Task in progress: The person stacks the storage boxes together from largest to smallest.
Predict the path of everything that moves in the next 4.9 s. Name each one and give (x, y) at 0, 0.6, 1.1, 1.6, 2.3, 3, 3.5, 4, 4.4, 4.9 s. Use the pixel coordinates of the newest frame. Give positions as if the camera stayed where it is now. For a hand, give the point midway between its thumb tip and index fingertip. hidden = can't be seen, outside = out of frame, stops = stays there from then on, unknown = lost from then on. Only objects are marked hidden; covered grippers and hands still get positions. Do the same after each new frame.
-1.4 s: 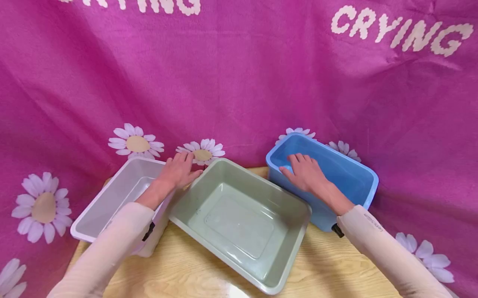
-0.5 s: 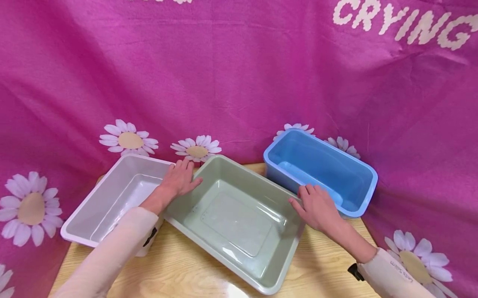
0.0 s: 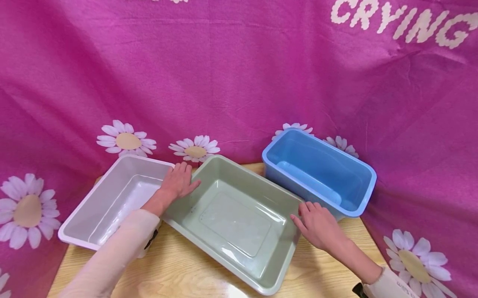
large green plastic box: (235, 222) (235, 222) (235, 222) (235, 222) (237, 223) (237, 226) (236, 228) (234, 229) (232, 230) (230, 231)
left hand: (199, 176) (198, 176) (196, 179) (195, 180) (195, 181) (195, 184) (191, 188) (186, 193) (182, 199) (175, 206)
right hand: (297, 214) (299, 229) (298, 236) (300, 235) (298, 238) (302, 239) (304, 236) (306, 233) (307, 230) (306, 225)

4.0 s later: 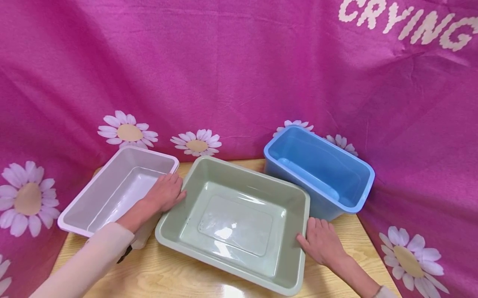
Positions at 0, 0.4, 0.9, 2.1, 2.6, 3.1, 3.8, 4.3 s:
large green plastic box: (235, 223) (233, 224) (232, 225) (230, 235) (230, 240) (231, 244) (232, 245) (235, 246)
left hand: (187, 187) (183, 192) (177, 199) (168, 218) (166, 227) (166, 234) (169, 235) (172, 235)

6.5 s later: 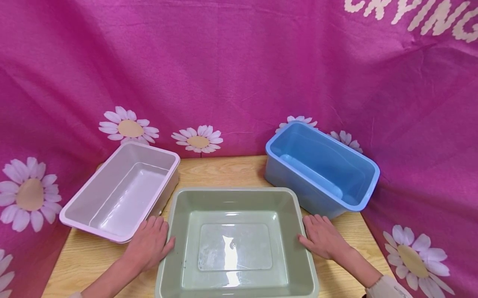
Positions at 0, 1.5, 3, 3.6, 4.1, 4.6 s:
left hand: (175, 231) (188, 198) (239, 166) (254, 153) (260, 151) (261, 149)
right hand: (303, 227) (319, 214) (362, 205) stops

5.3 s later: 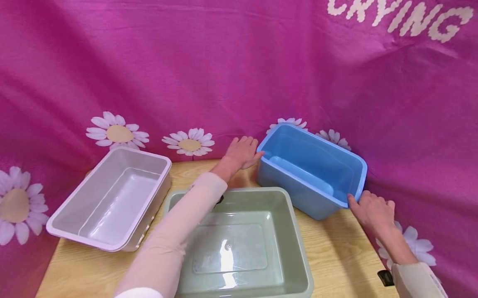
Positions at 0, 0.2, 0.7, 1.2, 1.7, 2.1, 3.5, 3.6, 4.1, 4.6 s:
right hand: (355, 198) (355, 197) (355, 196) (356, 196) (356, 195) (355, 194) (353, 191) (353, 191) (355, 188) (355, 184)

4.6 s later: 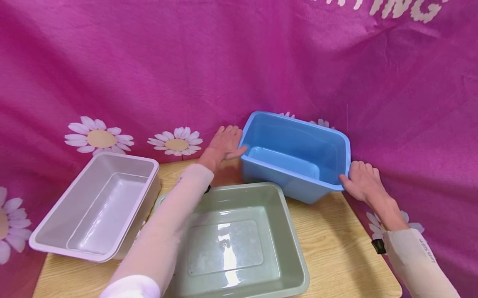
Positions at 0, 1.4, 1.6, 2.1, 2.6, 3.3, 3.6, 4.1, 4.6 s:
blue plastic box: (294, 156) (284, 141) (283, 139) (276, 138) (272, 140) (264, 150) (259, 155) (251, 165) (243, 176)
left hand: (246, 144) (231, 135) (228, 136) (219, 138) (211, 144) (203, 158) (195, 169) (181, 189) (169, 201)
right hand: (345, 174) (342, 157) (341, 156) (338, 155) (337, 157) (335, 164) (332, 169) (326, 175) (322, 181)

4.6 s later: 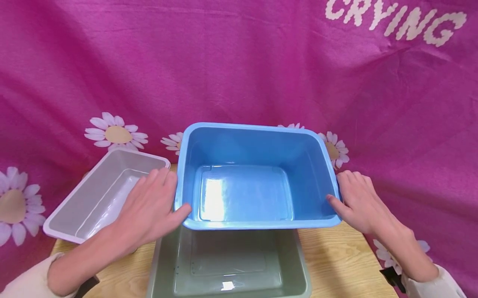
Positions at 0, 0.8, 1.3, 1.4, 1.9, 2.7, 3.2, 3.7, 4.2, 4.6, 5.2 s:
blue plastic box: (255, 179) (247, 194) (242, 207) (241, 209) (238, 222) (236, 231) (236, 235) (236, 237) (235, 238) stops
left hand: (183, 197) (174, 215) (169, 228) (168, 232) (168, 246) (167, 254) (168, 256) stops
right hand: (331, 190) (326, 200) (321, 208) (319, 210) (318, 220) (312, 225) (309, 228) (308, 231) (305, 232) (303, 233) (301, 234)

